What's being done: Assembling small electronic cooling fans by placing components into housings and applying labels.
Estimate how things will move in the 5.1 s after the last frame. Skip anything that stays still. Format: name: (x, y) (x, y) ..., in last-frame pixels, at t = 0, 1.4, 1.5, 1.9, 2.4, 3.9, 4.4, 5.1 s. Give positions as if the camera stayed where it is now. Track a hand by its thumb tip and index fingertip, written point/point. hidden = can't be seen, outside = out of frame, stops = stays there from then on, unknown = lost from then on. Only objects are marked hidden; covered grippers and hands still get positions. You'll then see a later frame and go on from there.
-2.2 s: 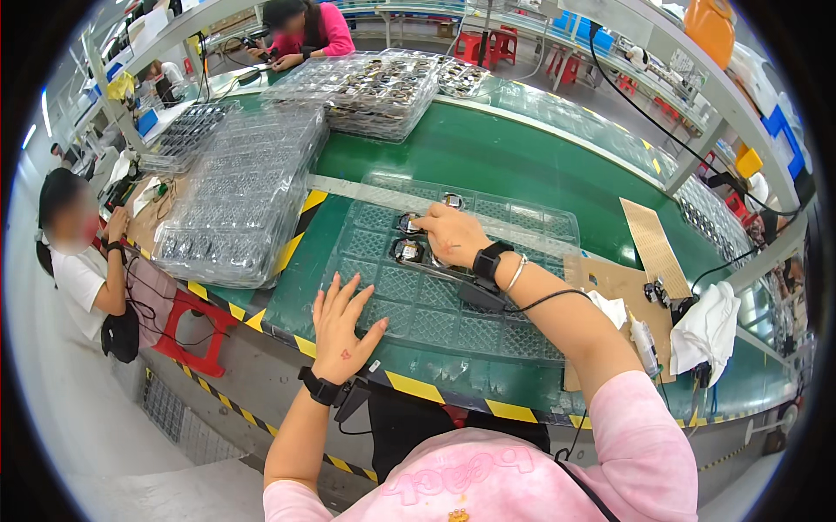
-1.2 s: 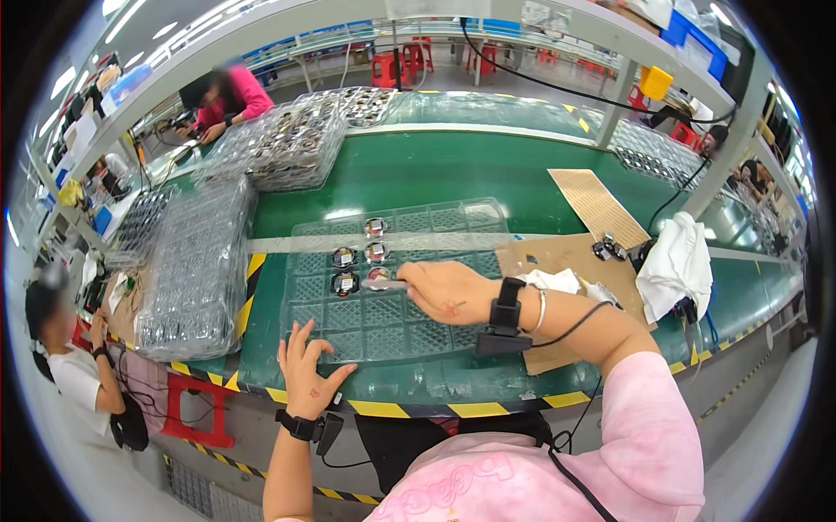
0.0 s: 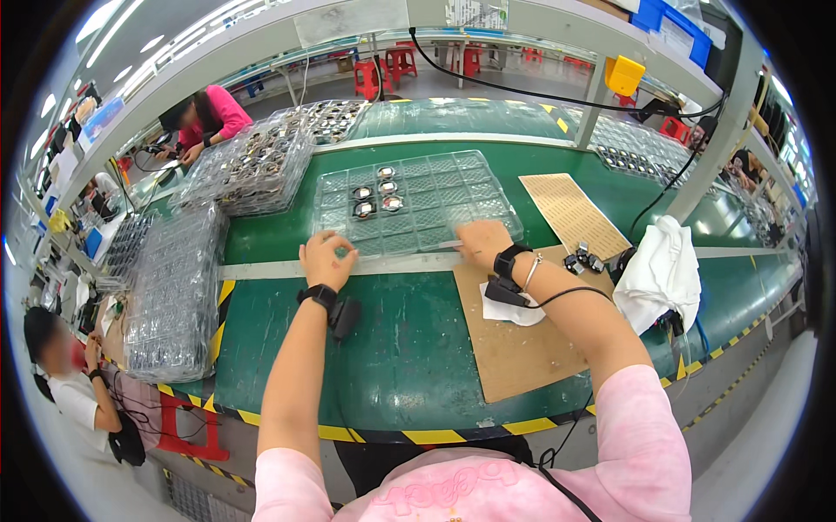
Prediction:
clear plastic tray full of round components: (333, 120) (333, 120) (333, 120) (335, 121) (337, 119) (426, 188) (425, 195) (418, 195)
metal tweezers: (451, 244) (319, 296) (316, 297) (316, 300) (314, 301) (300, 300) (298, 305) (330, 262)
left hand: (357, 256)/(347, 251) (293, 273)/(326, 264) (291, 280)/(322, 269) (298, 286)/(326, 272) (296, 287)/(324, 273) (267, 284)/(292, 269) (266, 287)/(289, 272) (305, 238)/(324, 239)
right hand: (457, 246)/(466, 238) (397, 163)/(404, 164) (393, 153)/(397, 154) (366, 140)/(360, 133) (360, 139)/(368, 135) (521, 220)/(524, 217) (540, 225)/(533, 221) (527, 216)/(528, 210)

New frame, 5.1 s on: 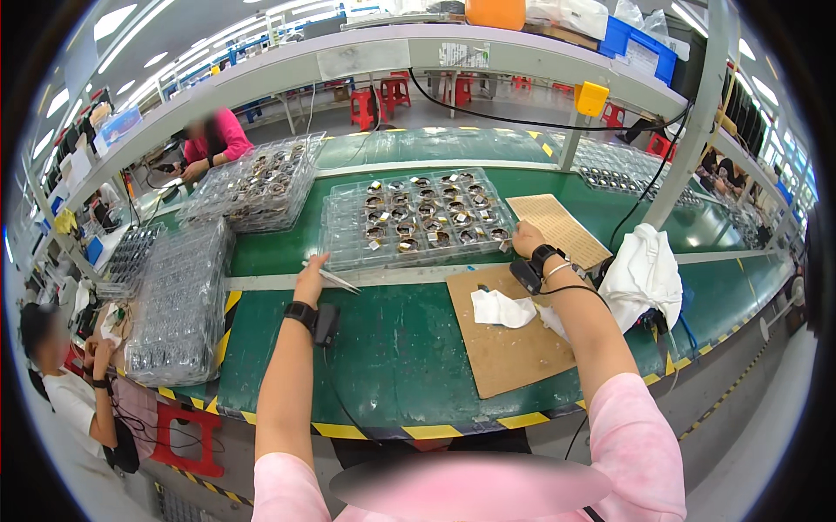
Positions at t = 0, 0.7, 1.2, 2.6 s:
clear plastic tray full of round components: (415, 215) (402, 228) (382, 250) (381, 257)
metal tweezers: (333, 277) (319, 300) (289, 333) (390, 328)
round fan housing with white tab: (375, 232) (356, 245) (328, 274) (326, 286)
left hand: (311, 253)/(328, 255) (298, 273)/(313, 283) (266, 308)/(285, 316) (380, 310)/(394, 307)
right hand: (515, 235)/(517, 229) (498, 238)/(504, 231) (485, 255)/(488, 244) (495, 395)/(494, 374)

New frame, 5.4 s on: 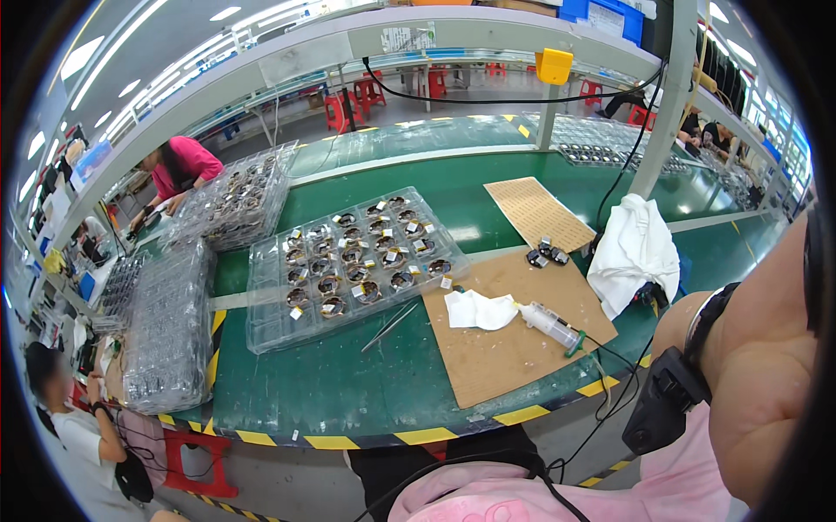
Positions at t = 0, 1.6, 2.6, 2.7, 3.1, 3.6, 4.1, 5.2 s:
tan adhesive sheet with green print: (537, 213) (537, 213) (544, 196) (546, 186) (550, 204) (547, 212) (553, 194) (275, 375)

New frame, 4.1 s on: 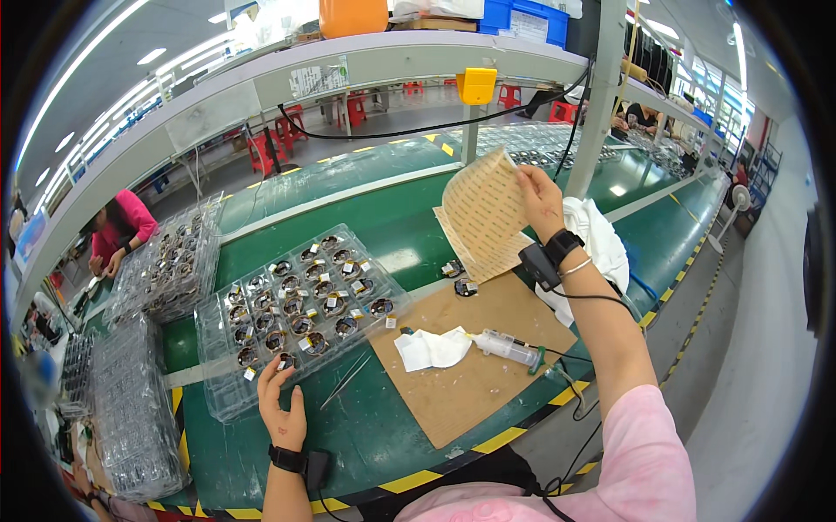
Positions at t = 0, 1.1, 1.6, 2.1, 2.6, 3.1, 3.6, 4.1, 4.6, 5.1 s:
metal tweezers: (345, 381) (345, 381) (345, 401) (359, 371) (343, 350) (411, 340) (429, 407) (433, 442) stops
tan adhesive sheet with green print: (486, 209) (245, 452) (299, 479) (329, 456) (342, 433) (316, 422) stops
left hand: (296, 391)/(291, 371) (208, 480)/(213, 484) (264, 496)/(259, 487) (301, 479)/(289, 459) (315, 456)/(303, 438) (342, 459)/(327, 435) (387, 500)/(370, 463) (396, 498)/(386, 462) stops
right hand: (515, 177)/(512, 175) (373, 369)/(361, 365) (361, 392)/(348, 385) (345, 357)/(343, 371) (341, 335)/(335, 348) (418, 340)/(412, 356) (427, 386)/(431, 400) (416, 448)/(418, 445) stops

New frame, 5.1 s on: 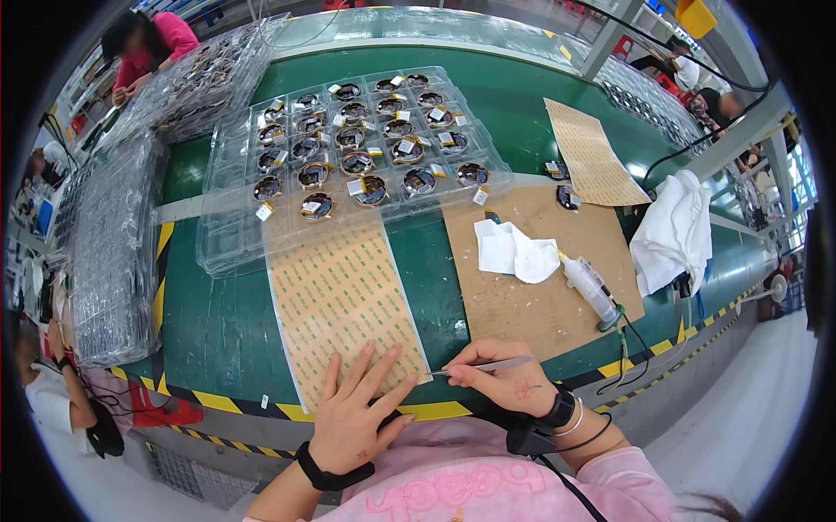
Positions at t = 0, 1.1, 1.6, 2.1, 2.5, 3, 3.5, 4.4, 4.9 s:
metal tweezers: (482, 367) (478, 371) (480, 373) (486, 370) (485, 365) (487, 360) (490, 371) (487, 373) (499, 303)
small tan adhesive piece: hidden hidden hidden hidden hidden hidden (425, 376) (423, 387) (416, 318)
right hand: (457, 370)/(454, 369) (451, 377)/(455, 372) (455, 376)/(459, 376) (458, 371)/(461, 372) (458, 368)/(454, 368) (462, 358)/(458, 362) (464, 368)/(463, 368) (466, 379)/(462, 376) (477, 297)/(470, 302)

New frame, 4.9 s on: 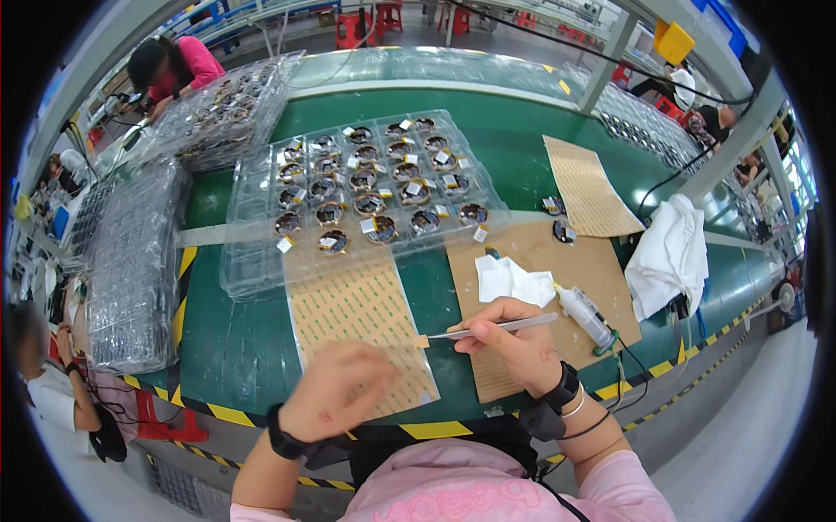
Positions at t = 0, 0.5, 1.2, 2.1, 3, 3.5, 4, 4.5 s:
metal tweezers: (494, 328) (477, 309) (478, 313) (483, 374) (494, 380) (490, 327) (512, 300) (492, 311)
small tan adhesive piece: (421, 342) (412, 323) (410, 328) (431, 395) hidden hidden hidden hidden
round fan housing with white tab: (287, 223) (287, 223) (287, 223) (287, 223) (287, 223) (291, 225) (330, 242) (405, 315)
left hand: (379, 389)/(391, 378) (275, 231)/(271, 223) (281, 232)/(276, 220) (403, 397)/(407, 385) (408, 389)/(405, 377) (281, 227)/(275, 221) (326, 233)/(332, 220) (424, 329)/(413, 288)
right hand: (475, 324)/(469, 328) (462, 303)/(457, 311) (459, 309)/(454, 315) (458, 383)/(458, 384) (472, 387)/(472, 374) (470, 326)/(464, 321) (510, 294)/(492, 296) (468, 318)/(464, 306)

